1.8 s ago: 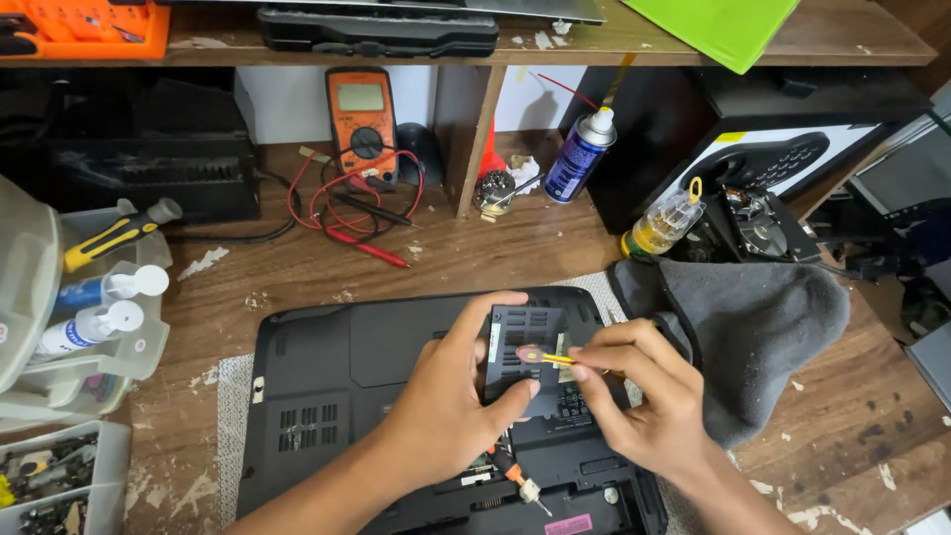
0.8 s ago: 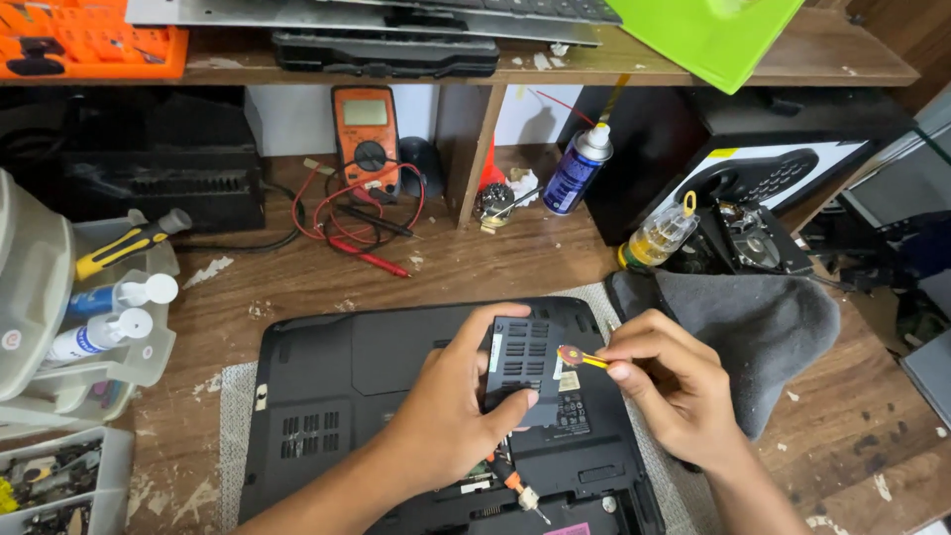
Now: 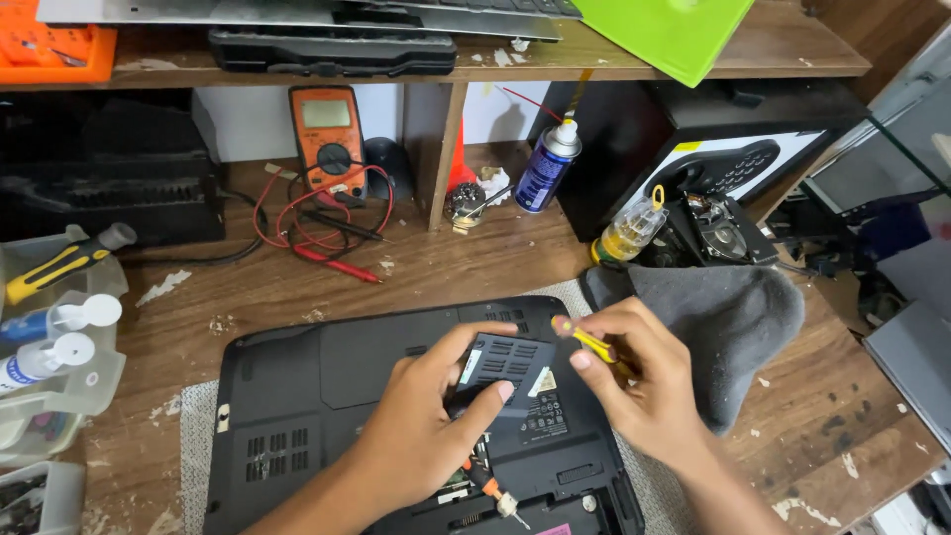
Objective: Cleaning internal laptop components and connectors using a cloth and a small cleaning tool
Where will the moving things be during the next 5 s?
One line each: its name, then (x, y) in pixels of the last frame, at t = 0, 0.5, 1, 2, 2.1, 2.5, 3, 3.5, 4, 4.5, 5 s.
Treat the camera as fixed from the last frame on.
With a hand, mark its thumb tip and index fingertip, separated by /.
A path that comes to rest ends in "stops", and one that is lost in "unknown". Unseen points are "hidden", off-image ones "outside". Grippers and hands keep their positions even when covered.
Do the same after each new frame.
small vented laptop cover panel, black outside and silver inside: (504, 370) (489, 375) (487, 390) (517, 405) (520, 409) (531, 379) (509, 368) (505, 373) (504, 366) (504, 365) (510, 375)
small yellow-handled cleaning brush: (590, 342) (576, 353) (572, 359) (601, 371) (602, 369) (618, 359) (579, 372) (529, 393) (521, 400) (529, 382) (534, 384)
left hand: (506, 384)/(520, 335) (496, 384)/(497, 362) (488, 396)/(490, 379) (478, 392)/(531, 448) (453, 403)/(539, 425) (513, 394)/(493, 290) (521, 421)/(504, 306) (524, 430)/(501, 316) (521, 425)/(501, 307) (527, 427)/(498, 312) (534, 434)/(506, 319)
right hand: (574, 352)/(572, 332) (578, 357)/(570, 340) (572, 365)/(568, 354) (570, 392)/(566, 384) (561, 393)/(569, 398) (571, 373)/(576, 378) (577, 378)/(568, 375) (535, 403)/(549, 408) (534, 407)/(546, 412) (548, 389)/(551, 400) (551, 396)/(564, 398)

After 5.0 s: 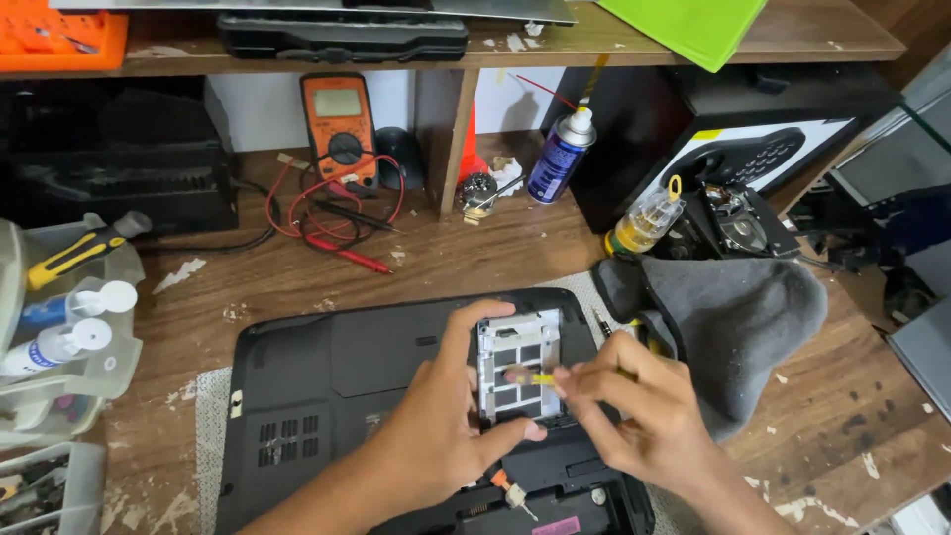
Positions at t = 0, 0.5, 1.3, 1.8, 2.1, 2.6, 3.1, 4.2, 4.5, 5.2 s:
small yellow-handled cleaning brush: (542, 379) (547, 387) (552, 374) (550, 386) (564, 363) (563, 344) (553, 343) (530, 365) (540, 347) (530, 364)
right hand: (559, 391)/(573, 394) (560, 397)/(582, 408) (569, 384)/(581, 397) (563, 392)/(580, 397) (573, 372)/(587, 375) (580, 357)/(578, 348) (575, 358)/(574, 351) (540, 358)/(543, 373) (554, 343)/(553, 349) (541, 372)/(545, 360)

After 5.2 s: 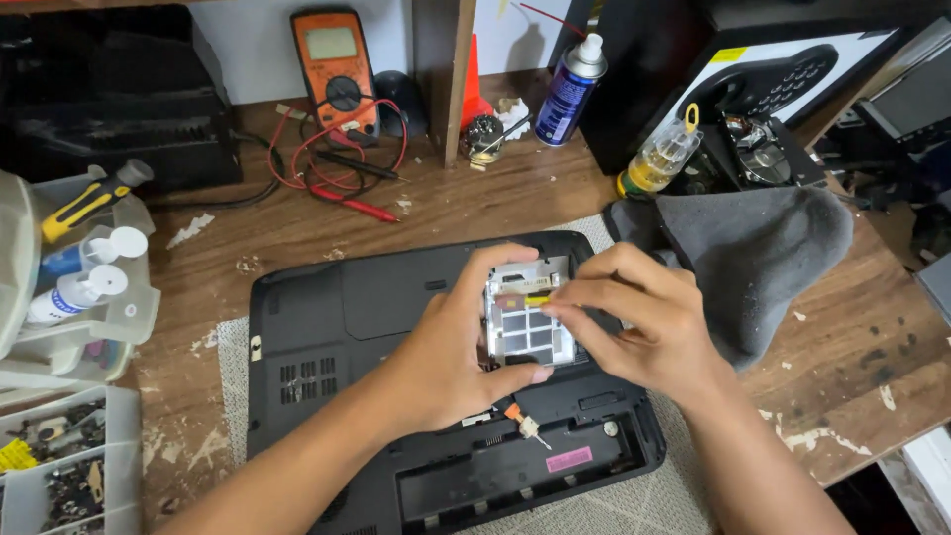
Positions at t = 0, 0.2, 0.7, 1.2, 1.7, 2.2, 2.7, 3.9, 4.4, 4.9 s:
small yellow-handled cleaning brush: (538, 300) (542, 335) (599, 285) (544, 297) (574, 287) (567, 322) (601, 324) (559, 328) (560, 313) (614, 296)
right hand: (549, 307)/(553, 296) (554, 340)/(562, 330) (603, 281)/(625, 286) (552, 303)/(568, 295) (580, 294)/(596, 291) (572, 332)/(585, 321) (599, 325)/(622, 319) (561, 337)/(586, 329) (563, 322)/(592, 315) (616, 293)/(640, 297)

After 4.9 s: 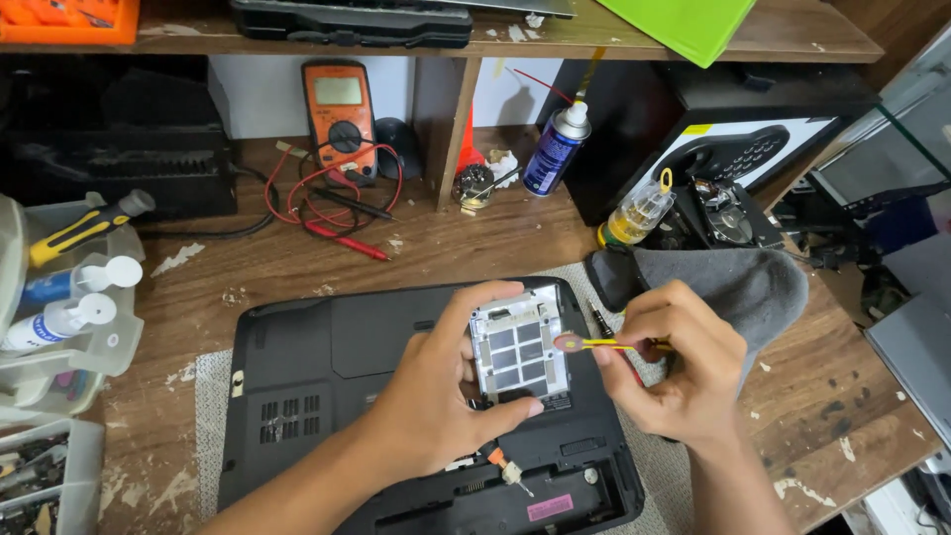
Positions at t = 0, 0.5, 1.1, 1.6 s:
small yellow-handled cleaning brush: (599, 342) (565, 345) (566, 359) (586, 351)
right hand: (601, 339)/(623, 344) (575, 344)/(594, 348) (565, 361)/(593, 363) (585, 354)/(614, 356)

